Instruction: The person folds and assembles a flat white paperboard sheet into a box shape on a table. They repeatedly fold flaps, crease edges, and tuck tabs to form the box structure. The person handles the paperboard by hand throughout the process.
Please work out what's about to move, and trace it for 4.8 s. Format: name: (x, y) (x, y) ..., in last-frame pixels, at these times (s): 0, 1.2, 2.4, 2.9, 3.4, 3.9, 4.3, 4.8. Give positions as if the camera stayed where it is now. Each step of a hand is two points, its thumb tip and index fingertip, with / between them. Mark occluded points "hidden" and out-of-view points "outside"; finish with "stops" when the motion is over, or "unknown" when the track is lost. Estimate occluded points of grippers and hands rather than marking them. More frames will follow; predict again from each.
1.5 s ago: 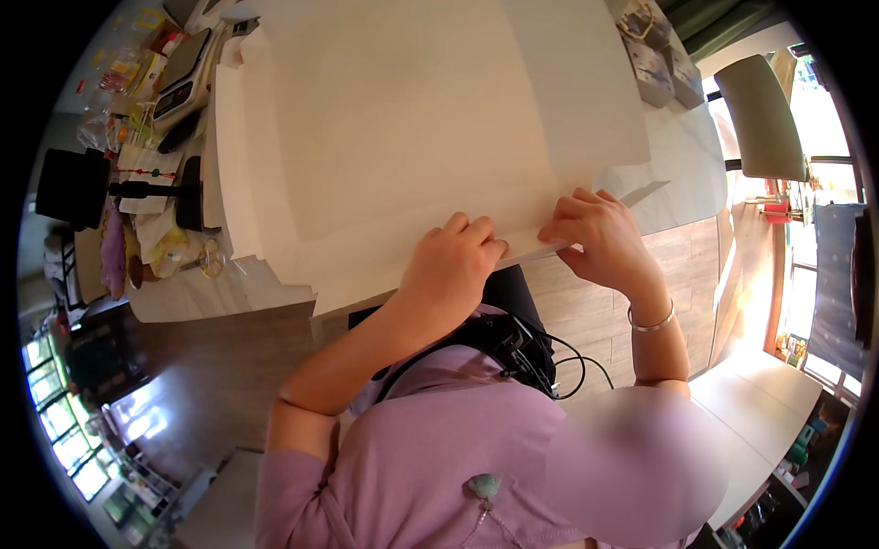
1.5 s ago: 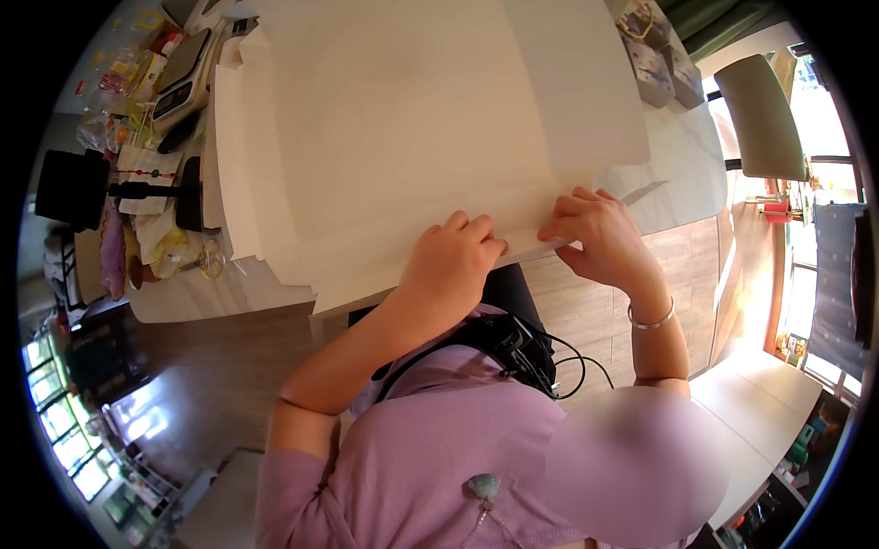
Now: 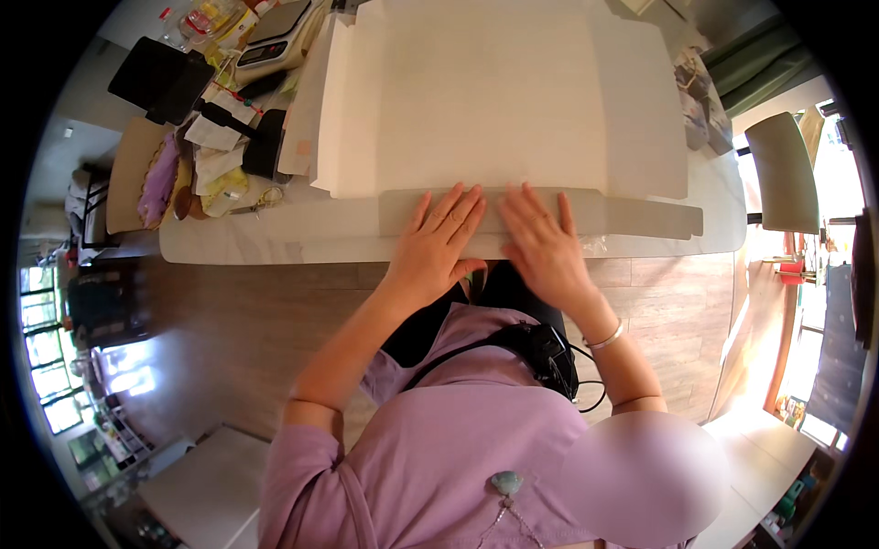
white paperboard box blank: (492, 103) (495, 123) (511, 130) (498, 101) (496, 98) (508, 103) (499, 86) (481, 96)
left hand: (480, 261)/(484, 200) (427, 277)/(427, 272) (475, 286)/(485, 271) (406, 171)/(476, 126) (263, 218)/(257, 135) (325, 248)/(233, 267) (368, 274)/(352, 250) (498, 252)/(513, 243)
right hand: (506, 251)/(502, 203) (590, 273)/(585, 263) (605, 288)/(593, 260) (573, 236)/(583, 211) (587, 231)/(593, 211) (591, 259)/(594, 247) (711, 223)/(717, 185) (679, 171)/(677, 150)

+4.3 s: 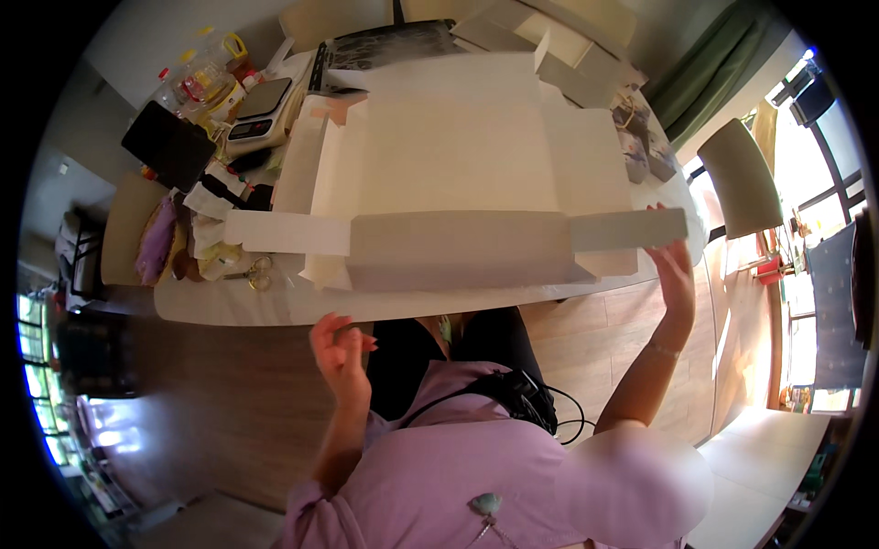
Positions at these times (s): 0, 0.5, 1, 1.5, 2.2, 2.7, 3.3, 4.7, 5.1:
white paperboard box blank: (453, 158) (440, 168) (522, 189) (517, 130) (490, 153) (460, 157) (453, 169) (441, 165) (444, 160)
left hand: (349, 332)/(334, 312) (462, 305)/(476, 296) (487, 293)/(477, 268) (420, 171)/(396, 147) (372, 320)/(374, 300) (298, 304)/(285, 293) (410, 312)/(410, 303) (416, 298)/(413, 294) (439, 299)/(436, 296)
right hand: (656, 246)/(660, 210) (623, 206)/(620, 187) (684, 305)/(689, 279) (556, 290)/(561, 271) (490, 298)/(481, 298) (536, 293)/(518, 312) (573, 275)/(578, 279) (450, 296)/(445, 290) (473, 292)/(466, 289)

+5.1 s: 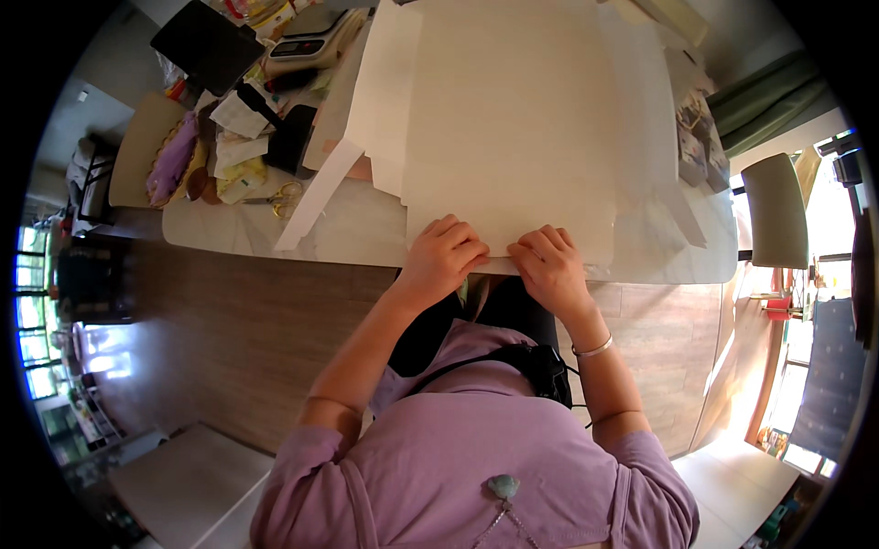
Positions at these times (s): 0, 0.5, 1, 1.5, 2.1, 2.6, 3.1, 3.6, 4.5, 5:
white paperboard box blank: (515, 113) (514, 109) (512, 109) (515, 115) (511, 114) (506, 106) (503, 111) (505, 106) (497, 108) (500, 98)
left hand: (483, 257)/(481, 253) (500, 252)/(497, 245) (519, 264)/(515, 257) (514, 261)/(509, 256) (544, 250)/(535, 251) (543, 247)/(522, 243) (509, 241)/(488, 238) (511, 242)/(486, 237) (473, 240)/(443, 238) (431, 249)/(407, 242)
right hand: (518, 256)/(514, 251) (515, 252)/(515, 248) (544, 261)/(546, 259) (571, 270)/(573, 267) (573, 257)/(584, 252) (571, 247)/(584, 244) (572, 247)/(585, 247) (519, 283)/(524, 255) (489, 299)/(495, 241) (459, 311)/(473, 240)

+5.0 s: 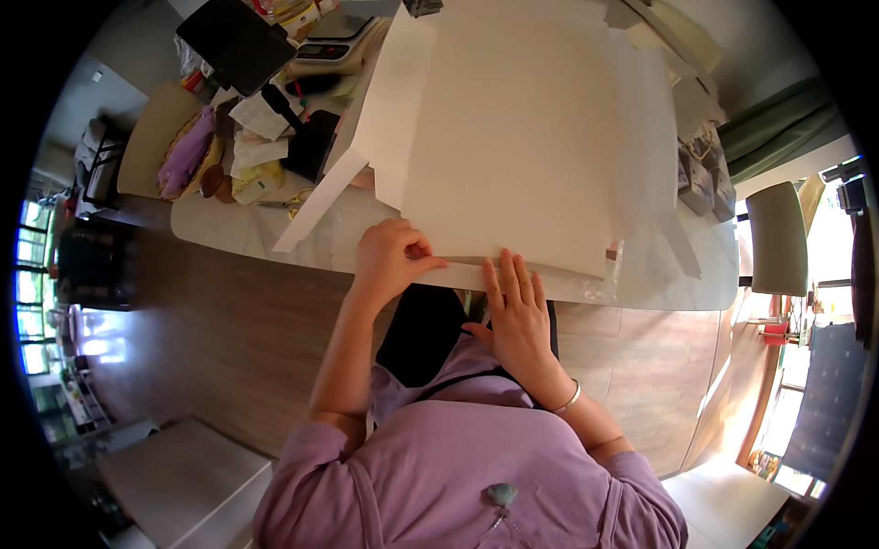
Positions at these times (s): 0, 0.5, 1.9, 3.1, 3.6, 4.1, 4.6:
white paperboard box blank: (522, 121) (519, 118) (529, 129) (519, 136) (510, 143) (519, 147) (515, 141)
left hand: (445, 265)/(422, 257) (433, 255)/(420, 252) (460, 293)/(464, 247) (467, 298)/(460, 274) (450, 287)/(470, 260) (425, 293)/(440, 268) (418, 284)/(430, 263)
right hand: (468, 327)/(487, 259) (462, 322)/(475, 258) (452, 319)/(462, 256) (537, 309)/(563, 270) (537, 295)/(527, 263) (484, 297)/(473, 264) (472, 283)/(466, 275)

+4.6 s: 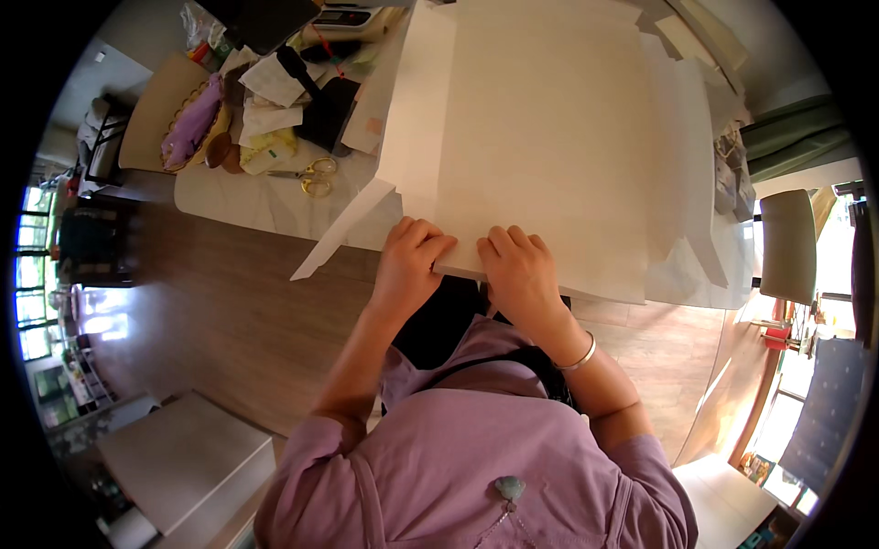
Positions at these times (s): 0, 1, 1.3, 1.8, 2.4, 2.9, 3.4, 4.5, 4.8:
white paperboard box blank: (547, 121) (548, 122) (545, 121) (550, 126) (546, 129) (550, 134) (549, 137) stops
left hand: (437, 263)/(451, 241) (437, 251)/(446, 245) (441, 247)/(446, 243) (443, 259)/(457, 246) (459, 268)/(476, 242) (483, 270)/(495, 261) (512, 269)/(529, 261) (529, 279)/(539, 273) (525, 275)/(534, 273)
right hand: (494, 264)/(489, 255) (476, 258)/(478, 256) (478, 256)/(476, 253) (538, 272)/(532, 257) (539, 266)/(532, 258) (571, 285)/(564, 265) (570, 285)/(567, 273) (612, 290)/(607, 275) (617, 292)/(614, 276)

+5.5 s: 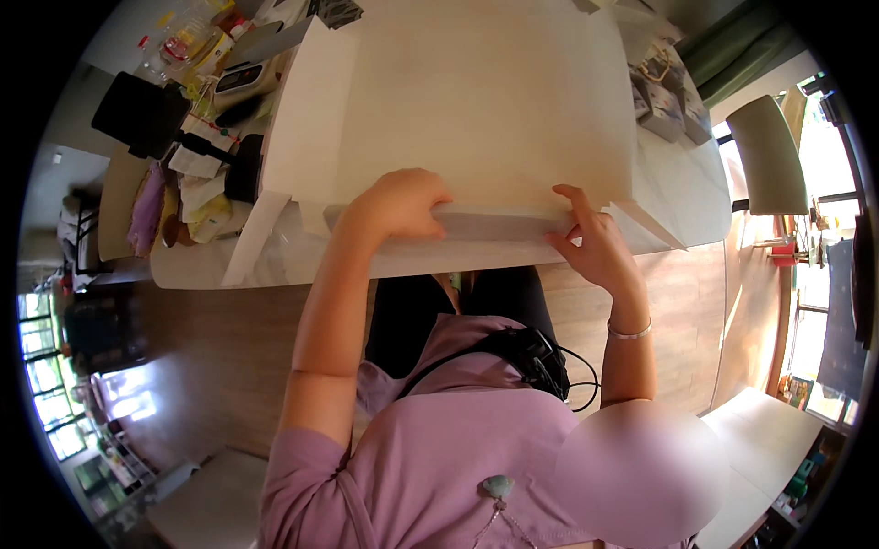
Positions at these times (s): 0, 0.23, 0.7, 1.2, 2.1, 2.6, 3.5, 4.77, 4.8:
white paperboard box blank: (453, 117) (457, 111) (450, 109) (452, 111) (447, 103) (437, 102) (447, 94) (441, 116) (444, 121)
left hand: (432, 235)/(422, 211) (439, 227)/(427, 205) (434, 222)/(409, 191) (444, 221)/(414, 189) (395, 223)/(379, 186) (372, 212)/(375, 181) (367, 196)/(377, 174) (370, 264)/(368, 250) (380, 267)/(380, 252)
right hand: (549, 236)/(557, 191) (543, 225)/(556, 184) (531, 216)/(555, 201) (472, 227)/(491, 223) (496, 226)/(520, 231) (396, 231)/(420, 224) (364, 227)/(391, 218) (555, 241)/(574, 222) (554, 248)/(567, 228)

